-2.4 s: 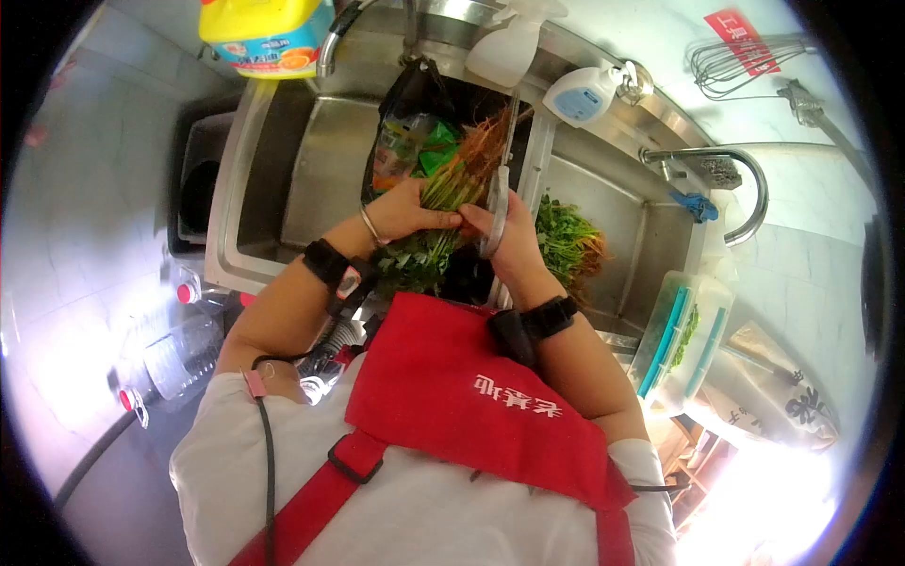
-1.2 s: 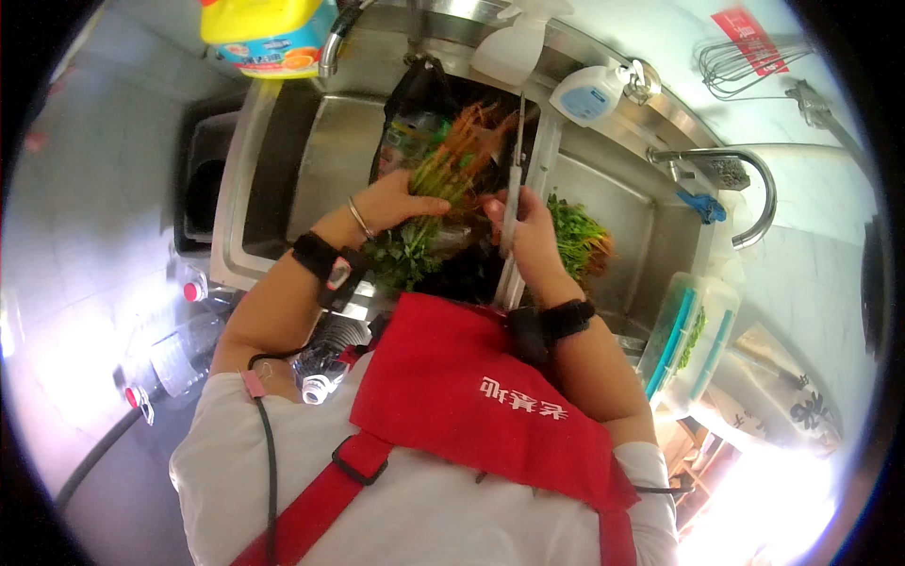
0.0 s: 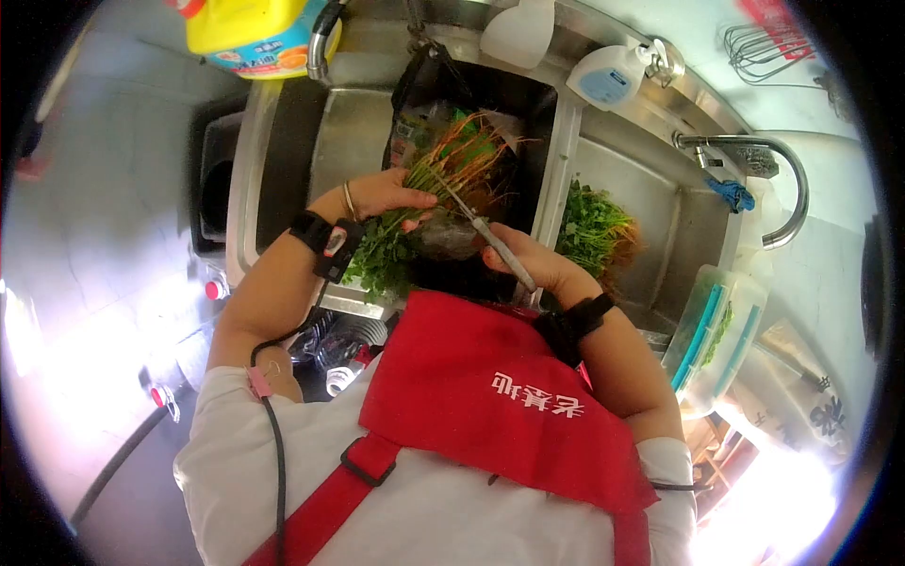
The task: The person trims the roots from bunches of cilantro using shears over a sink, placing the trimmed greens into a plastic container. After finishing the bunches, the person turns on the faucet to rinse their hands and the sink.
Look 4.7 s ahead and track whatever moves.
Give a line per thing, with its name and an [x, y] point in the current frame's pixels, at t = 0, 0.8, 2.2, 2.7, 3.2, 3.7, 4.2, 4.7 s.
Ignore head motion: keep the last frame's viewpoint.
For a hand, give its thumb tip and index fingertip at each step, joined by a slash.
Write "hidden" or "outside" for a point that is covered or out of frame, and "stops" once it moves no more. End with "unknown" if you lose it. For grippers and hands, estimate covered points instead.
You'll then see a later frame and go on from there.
thick bunch of cilantro: [404, 209] [409, 214] [402, 208] [388, 191] [387, 192] [399, 203] [408, 200] [412, 201]
left hand: [438, 195]/[431, 206] [449, 197]/[431, 209] [431, 204]/[418, 201] [423, 207]/[427, 185] [422, 212]/[433, 193] [425, 223]/[445, 199] [437, 207]/[440, 193] [440, 210]/[437, 199]
right hand: [474, 253]/[479, 240] [471, 238]/[481, 250] [474, 220]/[501, 239] [492, 243]/[518, 235] [499, 258]/[527, 235] [487, 256]/[514, 243] [489, 247]/[514, 248] [488, 245]/[509, 249]

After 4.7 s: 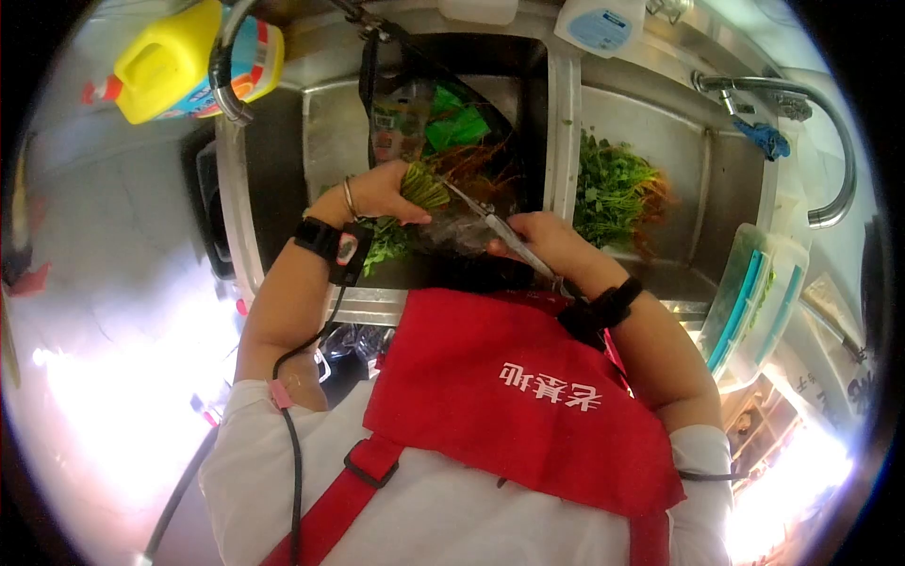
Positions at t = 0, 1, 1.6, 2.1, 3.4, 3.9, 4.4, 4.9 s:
metal kitchen shears: [491, 221] [506, 207] [443, 150] [469, 144] [705, 309] [690, 317] [680, 304] [684, 289]
thick bunch of cilantro: [397, 211] [362, 224] [388, 237] [383, 223] [722, 245] [782, 278] [746, 264] [738, 268]
left hand: [430, 215]/[426, 201] [355, 170]/[372, 170] [380, 194]/[414, 191] [360, 178]/[382, 177] [754, 352]/[772, 347] [805, 347]/[807, 332] [759, 331]/[763, 302] [803, 297]/[809, 291]
right hand: [489, 246]/[516, 242] [495, 235]/[513, 235] [448, 209]/[461, 170] [467, 195]/[494, 168] [689, 325]/[684, 322] [692, 321]/[681, 316] [685, 306]/[672, 299] [682, 303]/[668, 298]

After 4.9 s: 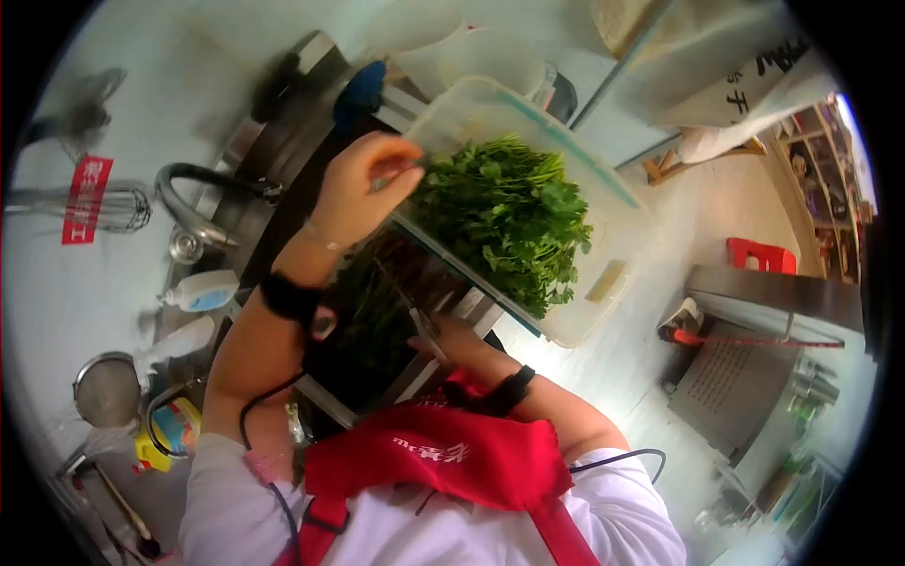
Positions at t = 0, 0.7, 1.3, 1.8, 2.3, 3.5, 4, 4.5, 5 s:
metal kitchen shears: [419, 317] [429, 308] [429, 306] [425, 306] [421, 305] [417, 304] [406, 312] [243, 327] [198, 427]
small bunch of cilantro: hidden hidden hidden [360, 276] [343, 287] [352, 303] [308, 304] [245, 387] [225, 466]
left hand: [415, 171]/[414, 150] [358, 273]/[349, 260] [365, 280]/[358, 283] [395, 281]/[376, 278] [353, 280]/[348, 278] [354, 308]/[350, 290] [314, 301]/[309, 302] [240, 376]/[241, 368] [214, 461]/[212, 455]
right hand: [409, 340]/[429, 331] [416, 331]/[431, 331] [418, 329]/[428, 331] [413, 329]/[426, 331] [407, 324]/[420, 330] [404, 325]/[417, 328] [396, 339]/[414, 334] [242, 366]/[248, 339] [218, 455]/[208, 432]

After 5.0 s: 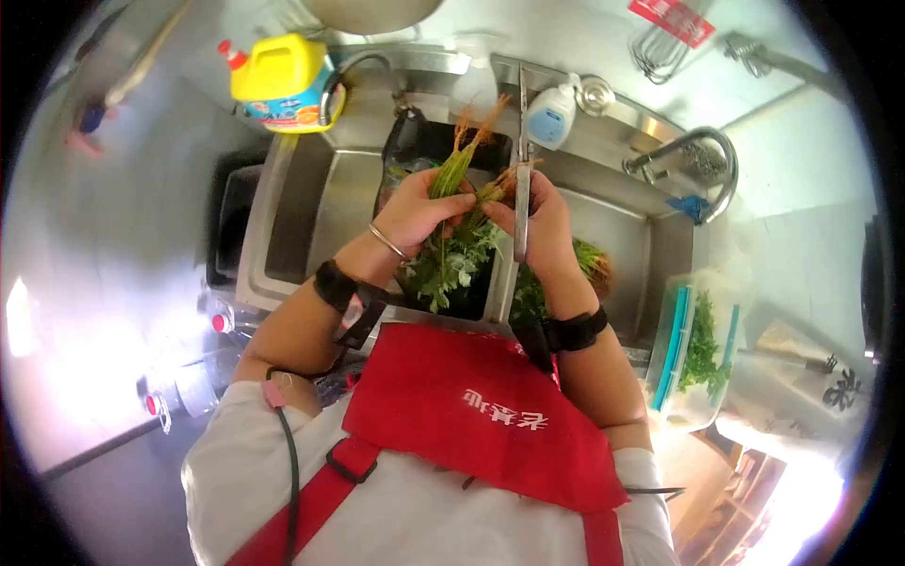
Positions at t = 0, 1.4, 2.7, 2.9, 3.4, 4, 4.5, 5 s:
metal kitchen shears: [523, 170] [475, 208] [446, 240] [443, 237] [444, 234] [508, 235] [610, 319] [609, 345]
small bunch of cilantro: [452, 212] [392, 210] [391, 241] [392, 243] [392, 241] [370, 215] [686, 284] [706, 313]
left hand: [470, 197]/[470, 191] [378, 180]/[389, 180] [407, 209]/[410, 217] [411, 210]/[412, 217] [419, 211]/[411, 219] [398, 201]/[394, 185] [717, 328]/[725, 297] [714, 346]/[721, 328]
right hand: [485, 204]/[501, 180] [459, 226]/[474, 227] [438, 255]/[454, 252] [432, 247]/[460, 255] [432, 241]/[465, 253] [494, 237]/[499, 255] [609, 302]/[599, 326] [619, 331]/[601, 344]

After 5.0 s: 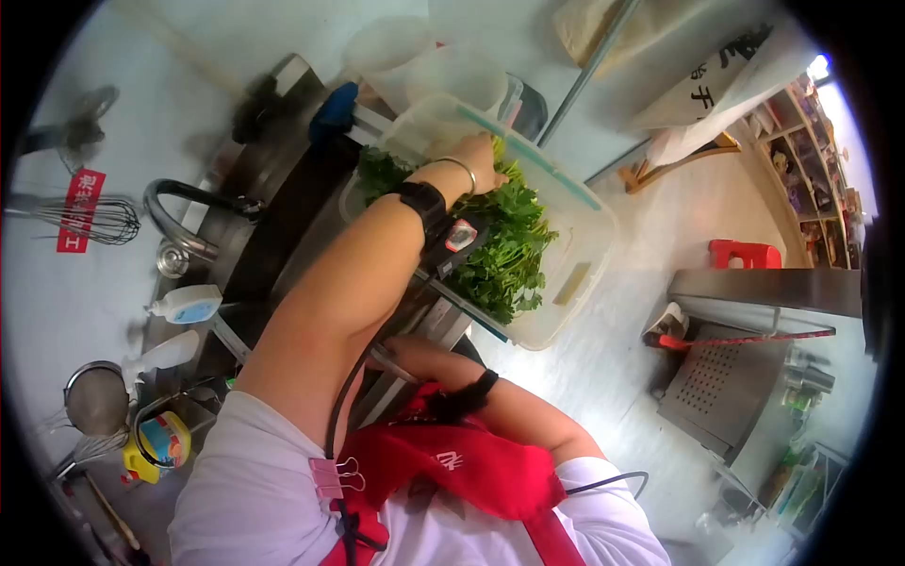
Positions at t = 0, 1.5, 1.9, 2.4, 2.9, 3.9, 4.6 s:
metal kitchen shears: [387, 362] [388, 325] [392, 342] [404, 312] [405, 322] [348, 350] [216, 461]
small bunch of cilantro: [445, 167] [415, 182] stops
bunch of cilantro: hidden hidden hidden [322, 303] [342, 287] [252, 327] [200, 471]
left hand: [498, 172]/[483, 145] [314, 319]/[314, 316] [308, 331]/[307, 325] [323, 311]/[321, 306] [353, 283]/[334, 261] [254, 317]/[256, 313] [193, 459]/[182, 447]
right hand: [364, 358]/[392, 359] [377, 340]/[402, 341] [374, 347]/[407, 334] [392, 328]/[408, 334] [393, 342]/[407, 343] [343, 373]/[368, 362] [233, 484]/[233, 454]

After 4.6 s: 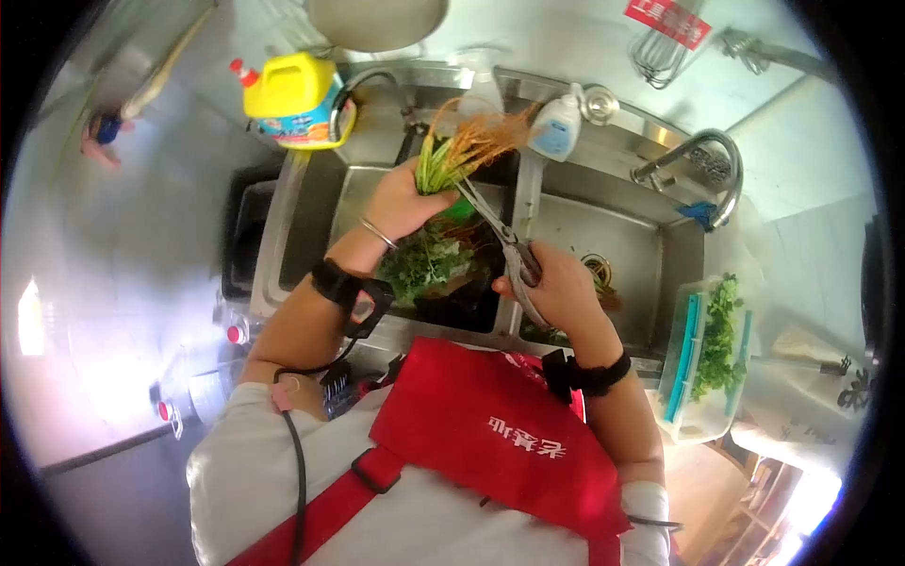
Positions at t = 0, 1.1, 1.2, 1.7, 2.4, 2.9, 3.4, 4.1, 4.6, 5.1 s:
metal kitchen shears: [508, 243] [469, 245] [469, 247] [474, 247] [483, 246] [477, 243] [472, 239] [471, 244] [459, 247] [462, 257]
bunch of cilantro: [430, 205] [409, 229] [407, 230] [416, 230] [406, 220] [404, 221] [408, 222] [410, 235] [410, 247] [405, 250]
left hand: [455, 194]/[449, 168] [420, 223]/[417, 205] [421, 224]/[420, 208] [423, 213]/[431, 215] [420, 213]/[409, 191] [419, 216]/[409, 197] [423, 227]/[405, 197] [425, 241]/[413, 209] [426, 250]/[416, 221] [420, 248]/[403, 223]
right hand: [497, 280]/[536, 268] [459, 256]/[474, 270] [459, 256]/[472, 271] [465, 257]/[474, 271] [472, 260]/[491, 265] [467, 263]/[496, 259] [462, 257]/[494, 257] [463, 261]/[486, 260] [449, 261]/[475, 260] [452, 267]/[471, 279]

